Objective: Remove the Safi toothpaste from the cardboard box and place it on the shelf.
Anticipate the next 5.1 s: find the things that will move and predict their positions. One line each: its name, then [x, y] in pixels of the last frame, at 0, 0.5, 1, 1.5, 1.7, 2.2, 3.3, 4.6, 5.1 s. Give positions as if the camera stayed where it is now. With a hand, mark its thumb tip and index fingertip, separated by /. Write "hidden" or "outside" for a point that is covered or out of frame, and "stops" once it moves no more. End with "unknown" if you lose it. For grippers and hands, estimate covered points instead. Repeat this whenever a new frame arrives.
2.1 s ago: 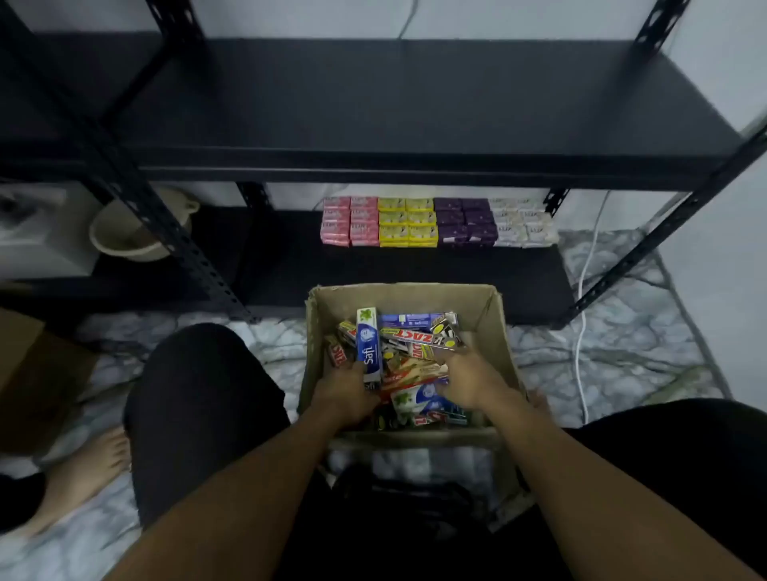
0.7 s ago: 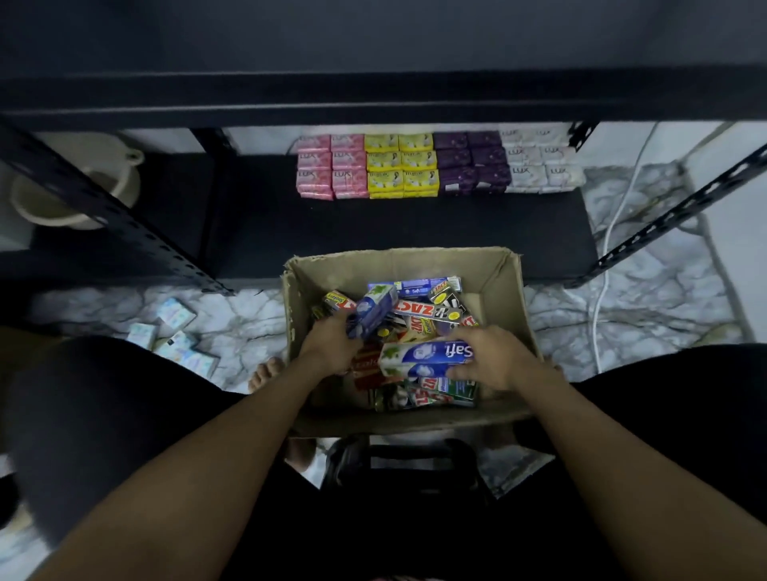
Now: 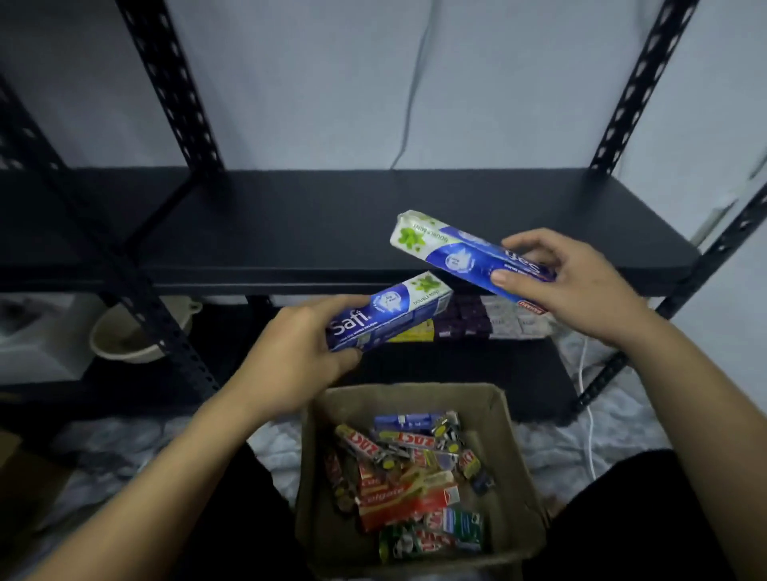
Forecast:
blue Safi toothpaste box: [386, 311] [358, 207] [338, 186] [339, 178] [340, 178] [329, 185] stops
blue Safi toothpaste box: [470, 258] [460, 213] [468, 180] [470, 173] [470, 173] [483, 180] stops
red and yellow Colgate box: [409, 501] [409, 501] [409, 501] [409, 501] [409, 501] [409, 501] [409, 501] [410, 475] [410, 479]
green Zact toothpaste box: [449, 527] [449, 527] [449, 527] [449, 527] [449, 527] [449, 527] [449, 527] [441, 519] [438, 510]
left hand: [354, 356]/[367, 298] [342, 233]/[334, 202] [328, 204]/[311, 186] [332, 198]/[315, 179] [333, 198]/[315, 178] [345, 229]/[324, 206] [401, 502]/[388, 475] [387, 527]/[372, 487] [394, 538]/[381, 504]
right hand: [495, 275]/[502, 247] [476, 236]/[487, 220] [479, 204]/[493, 181] [481, 194]/[495, 171] [481, 194]/[498, 171] [473, 235]/[481, 210] [448, 530]/[451, 488] [450, 532]/[452, 473] [440, 521]/[446, 471]

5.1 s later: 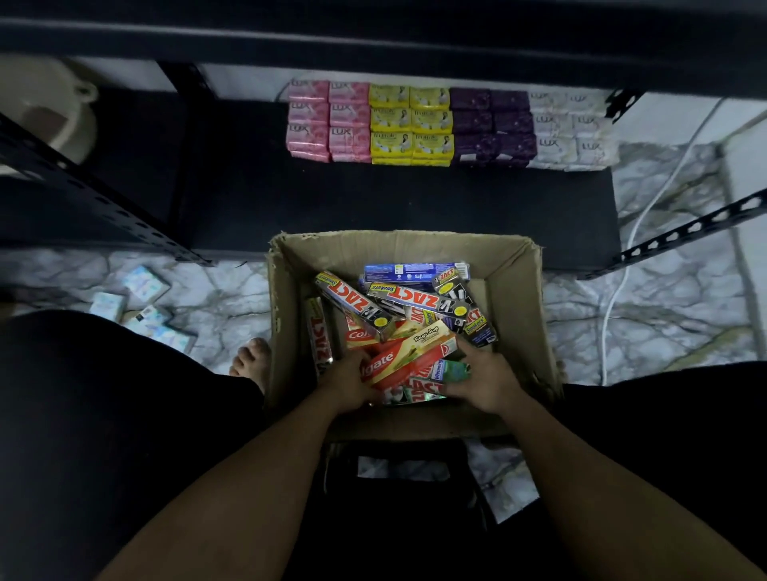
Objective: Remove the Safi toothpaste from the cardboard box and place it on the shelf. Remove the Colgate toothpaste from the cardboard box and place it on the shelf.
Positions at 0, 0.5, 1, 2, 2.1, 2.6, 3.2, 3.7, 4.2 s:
red and yellow Colgate box: [407, 355] [406, 301] outside outside outside outside outside stops
green Zact toothpaste box: [434, 373] [458, 318] [681, 96] outside outside outside outside stops
left hand: [385, 401]/[371, 363] [393, 322]/[377, 306] outside outside outside outside outside [413, 275]/[400, 229] [378, 347]/[362, 305]
right hand: [437, 391]/[449, 336] [473, 334]/[469, 303] outside outside outside outside outside [481, 292]/[494, 252] [448, 358]/[461, 326]

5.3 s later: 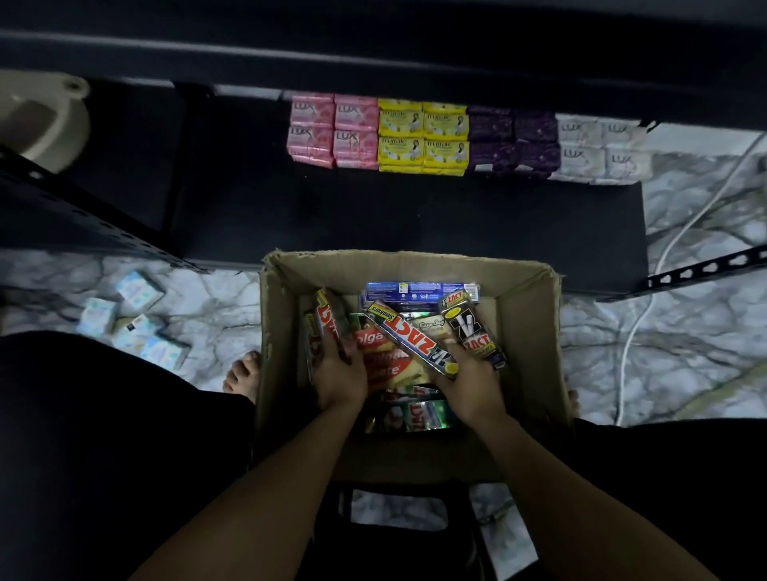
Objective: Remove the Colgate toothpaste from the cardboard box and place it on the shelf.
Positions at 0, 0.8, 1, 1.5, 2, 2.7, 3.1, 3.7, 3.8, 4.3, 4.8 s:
black Zact toothpaste box: [332, 321] [302, 303] [197, 279] hidden outside outside outside outside stops
black Zact toothpaste box: [410, 338] [456, 311] [559, 270] hidden outside outside outside outside stops
left hand: [351, 341]/[325, 323] [314, 318]/[306, 276] [223, 299]/[211, 222] unknown
right hand: [432, 374]/[442, 348] [482, 337]/[494, 264] [665, 327]/[727, 183] unknown

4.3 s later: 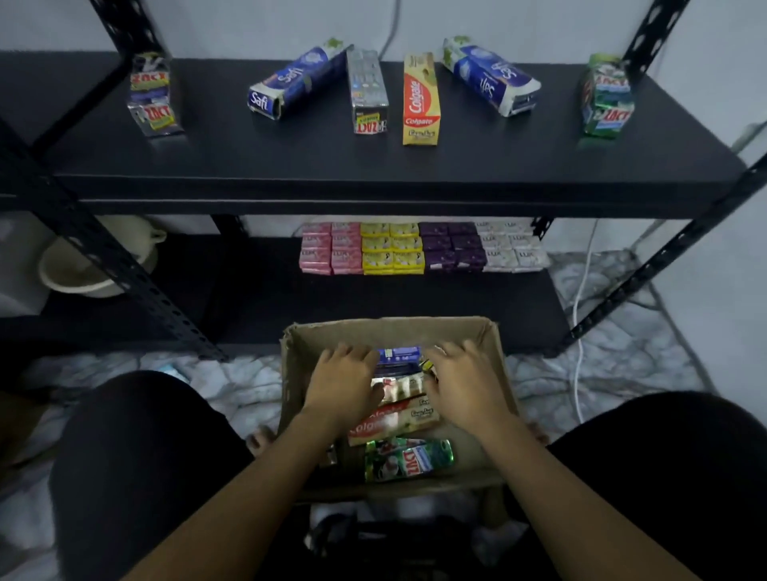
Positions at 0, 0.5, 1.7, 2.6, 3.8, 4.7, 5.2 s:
red and yellow Colgate box: [401, 387] [401, 387] [391, 395] [354, 375] [397, 204] [521, 139] [528, 132]
red and yellow Colgate box: [393, 423] [393, 423] [388, 421] [421, 411] [561, 168] [727, 118] [692, 106]
left hand: [384, 384]/[378, 355] [377, 436]/[363, 420] [369, 406]/[351, 395] [346, 368]/[332, 362] [404, 178]/[387, 143] [539, 149]/[523, 107] [545, 142]/[527, 108]
right hand: [427, 376]/[424, 350] [439, 435]/[429, 426] [409, 437]/[421, 427] [450, 412]/[455, 398] [621, 151]/[641, 118] [730, 150]/outside [635, 152]/[687, 141]

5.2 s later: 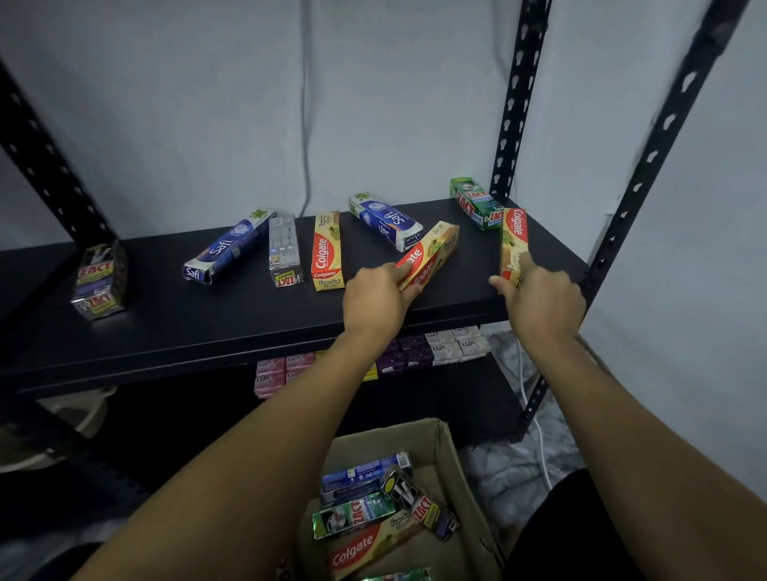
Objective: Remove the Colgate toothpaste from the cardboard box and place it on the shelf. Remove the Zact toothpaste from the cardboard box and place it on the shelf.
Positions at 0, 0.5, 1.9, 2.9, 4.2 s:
red and yellow Colgate box: [514, 246] [514, 244] hidden hidden [528, 252]
red and yellow Colgate box: [372, 545] [372, 545] [372, 545] [372, 556] [337, 525]
black Zact toothpaste box: [419, 503] [419, 503] [419, 503] [422, 528] [395, 511]
left hand: [421, 280]/[405, 255] [414, 297]/[404, 251] [329, 550]/[328, 535] [356, 580]/[341, 555] [328, 520]/[328, 506]
right hand: [493, 276]/[529, 262] [494, 279]/[522, 251] [407, 515]/[408, 500] [414, 526]/[429, 523] [401, 514]/[403, 497]

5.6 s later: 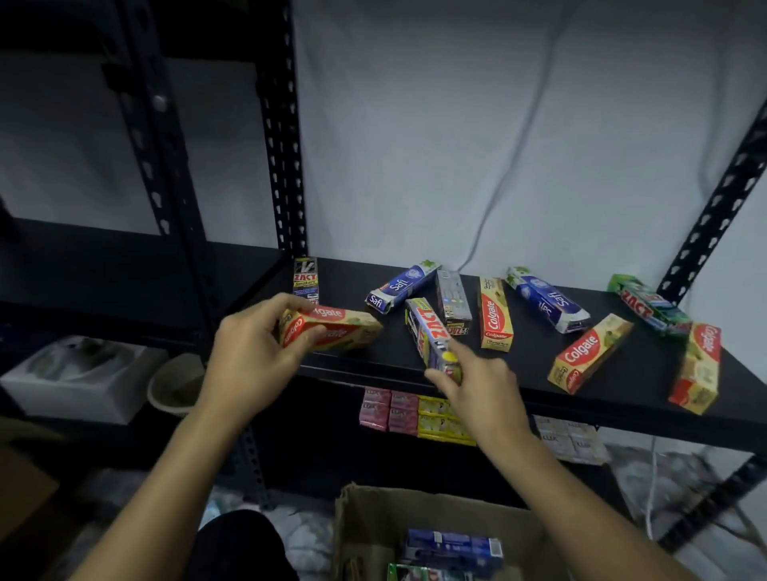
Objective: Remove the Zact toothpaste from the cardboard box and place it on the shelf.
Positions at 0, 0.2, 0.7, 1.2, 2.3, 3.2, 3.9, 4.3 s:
red and yellow Colgate box: [331, 328] [332, 328] [342, 316] [341, 305] [353, 307] [347, 305] stops
black Zact toothpaste box: [431, 337] [426, 332] [426, 309] [427, 304] [430, 307] [437, 306] stops
left hand: [323, 332]/[313, 309] [319, 332]/[308, 315] [342, 346]/[325, 323] [345, 334]/[326, 313] [348, 335]/[331, 308] [337, 345]/[329, 310] [420, 405]/[417, 373] [434, 560]/[424, 535]
right hand: [426, 367]/[448, 332] [413, 363]/[440, 327] [411, 337]/[440, 312] [419, 329]/[443, 302] [423, 335]/[446, 301] [444, 334]/[458, 302] [474, 393]/[478, 371] [480, 540]/[477, 515]

